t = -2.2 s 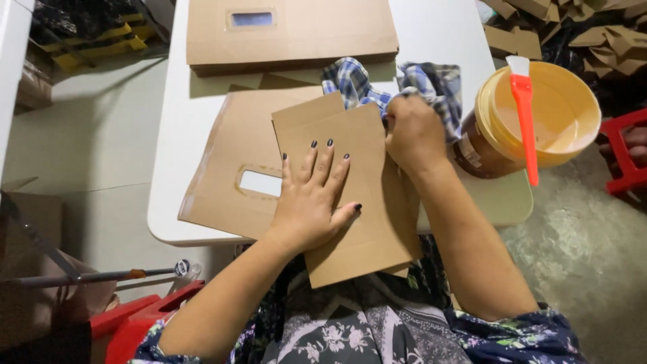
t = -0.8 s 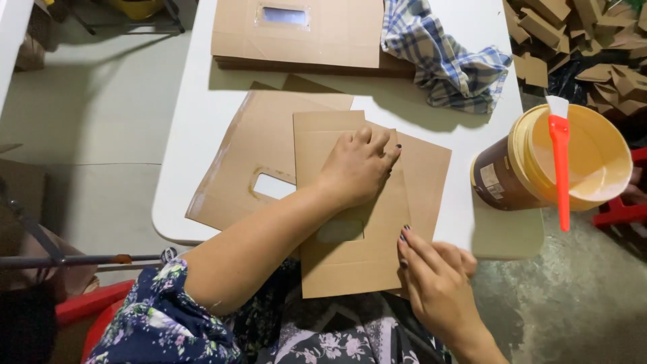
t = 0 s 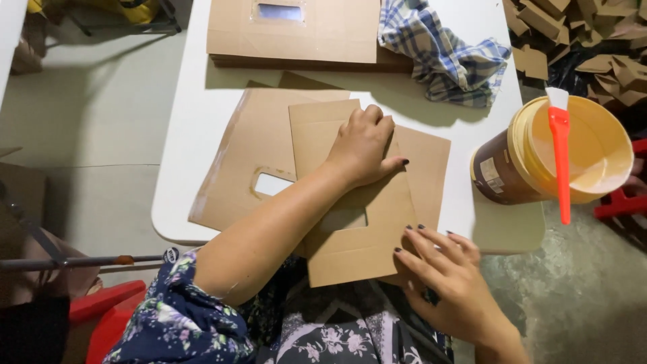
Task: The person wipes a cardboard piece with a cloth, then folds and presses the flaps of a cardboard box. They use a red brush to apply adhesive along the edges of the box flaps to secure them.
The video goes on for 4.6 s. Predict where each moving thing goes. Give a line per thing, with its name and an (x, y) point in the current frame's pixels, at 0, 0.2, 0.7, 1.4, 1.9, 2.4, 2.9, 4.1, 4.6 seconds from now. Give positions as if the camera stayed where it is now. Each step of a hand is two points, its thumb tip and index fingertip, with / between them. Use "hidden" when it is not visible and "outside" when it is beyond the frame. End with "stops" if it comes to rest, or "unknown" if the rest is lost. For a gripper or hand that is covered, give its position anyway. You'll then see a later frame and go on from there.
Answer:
folded cardboard box with window: (354, 195) (364, 184) (358, 186) (341, 196) (341, 218) (394, 228) (449, 328) (455, 282) (460, 284)
left hand: (405, 162)/(387, 134) (409, 177)/(398, 136) (418, 183)/(409, 151) (396, 163)/(368, 114) (391, 144)/(373, 128) (404, 183)/(355, 118) (425, 324)/(421, 282) (426, 286)/(427, 278) (466, 313)/(470, 301)
right hand: (411, 279)/(401, 252) (440, 260)/(424, 240) (405, 268)/(422, 222) (396, 275)/(404, 250) (407, 261)/(423, 238) (457, 260)/(451, 249) (499, 348)/(489, 342) (486, 289)/(490, 279) (474, 295)/(468, 295)

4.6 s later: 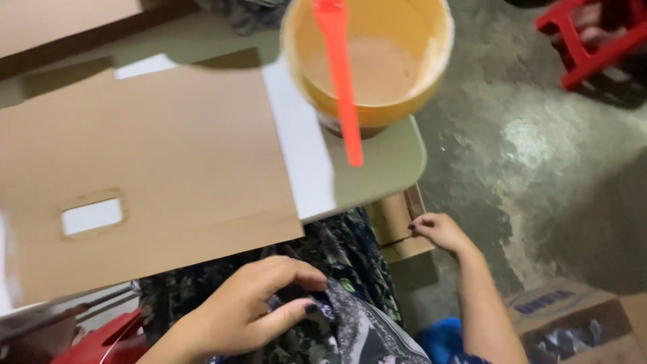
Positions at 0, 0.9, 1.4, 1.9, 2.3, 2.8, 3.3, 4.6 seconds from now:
flat cardboard sheet with window: (147, 177) (155, 195) (160, 196) (155, 196) (152, 195) (161, 194) (166, 193) (157, 173)
left hand: (307, 301)/(321, 279) (231, 271)/(229, 227) (242, 220)/(222, 170) (228, 211)/(222, 170) (227, 211)/(220, 169) (230, 212)/(218, 168) (233, 212)/(214, 166) (225, 181)/(216, 139)
right hand: (416, 229)/(411, 231) (266, 176)/(272, 150) (256, 143)/(261, 114) (262, 164)/(272, 155) (272, 188)/(281, 183) (254, 133)/(266, 134) (240, 96)/(252, 94) (252, 141)/(270, 139)

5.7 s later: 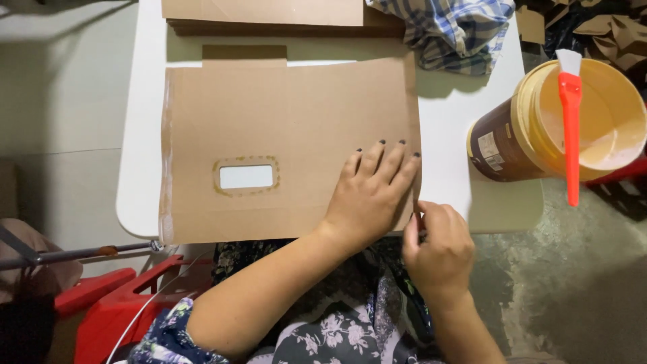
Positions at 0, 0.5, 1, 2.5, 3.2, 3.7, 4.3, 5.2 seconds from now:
flat cardboard sheet with window: (290, 150) (289, 152) (284, 155) (285, 153) (285, 152) (286, 153) (308, 155) (314, 151)
left hand: (405, 190)/(415, 163) (414, 193)/(407, 189) (403, 219)/(407, 182) (422, 226)/(412, 177) (409, 226)/(415, 182) (406, 244)/(409, 194) (329, 236)/(336, 196) (285, 226)/(297, 193)
right hand: (417, 213)/(418, 203) (415, 222)/(416, 206) (429, 220)/(417, 197) (425, 198)/(422, 194) (426, 201)/(419, 191) (414, 182)/(418, 192) (430, 185)/(436, 160) (431, 179)/(438, 156)

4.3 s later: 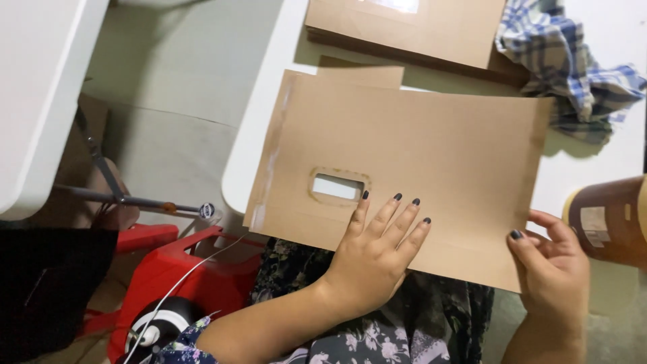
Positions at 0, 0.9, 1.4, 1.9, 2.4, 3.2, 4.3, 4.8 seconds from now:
left hand: (407, 261)/(427, 226) (363, 239)/(386, 212) (368, 260)/(386, 211) (380, 261)/(385, 210) (382, 259)/(394, 213) (396, 263)/(401, 212) (274, 173)/(289, 145) (275, 172)/(289, 147)
right hand: (516, 239)/(527, 215) (516, 233)/(530, 211) (517, 233)/(531, 212) (512, 230)/(522, 216) (520, 226)/(533, 222) (440, 223)/(452, 187) (321, 197)/(321, 153) (325, 196)/(326, 150)

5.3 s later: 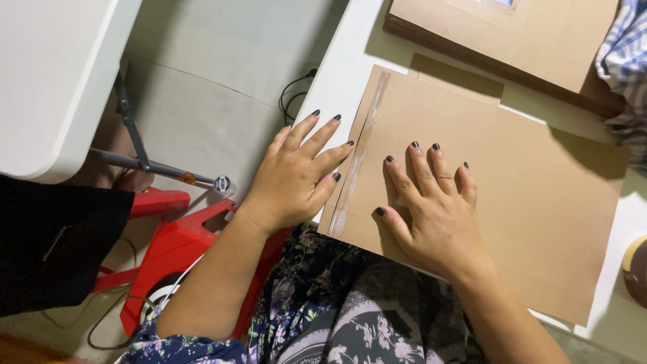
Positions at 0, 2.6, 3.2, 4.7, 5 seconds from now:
red glue brush: hidden (620, 219) (375, 177) (401, 224) (397, 225)
left hand: (334, 176)/(350, 150) (441, 252)/(464, 237) (449, 246)/(456, 234) (421, 244)/(439, 236) (412, 235)/(441, 234)
right hand: (382, 211)/(389, 163) outside (388, 144)/(378, 164) (412, 234)/(413, 224) (407, 236)/(404, 227)

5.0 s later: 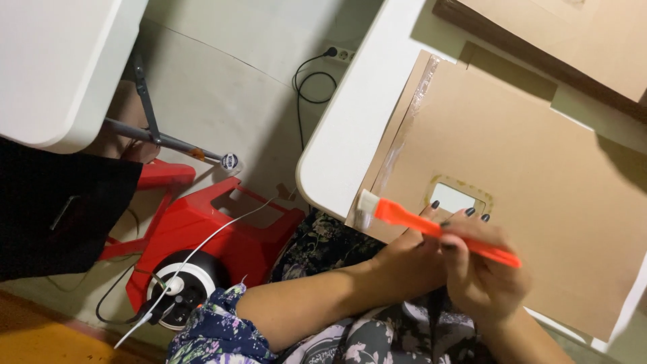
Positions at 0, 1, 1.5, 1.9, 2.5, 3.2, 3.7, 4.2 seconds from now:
flat cardboard sheet with window: (511, 197) (515, 183) (516, 181) (514, 179) stops
red glue brush: (438, 227) (435, 181) (472, 114) (451, 112) (456, 97) (485, 159) (442, 190) (430, 213)
left hand: (435, 234)/(467, 235) (470, 250)/(483, 239) (479, 243)/(486, 227) (466, 253)/(484, 236) (469, 254)/(488, 234) (476, 247)/(481, 233) (468, 249)/(476, 239) (456, 251)/(468, 246)
right hand: (449, 241)/(445, 231) (444, 171)/(436, 173) (469, 122)/(468, 108) (448, 122)/(447, 109) (456, 103)/(448, 99) (489, 166)/(484, 164) (452, 189)/(438, 186) (436, 212)/(424, 209)

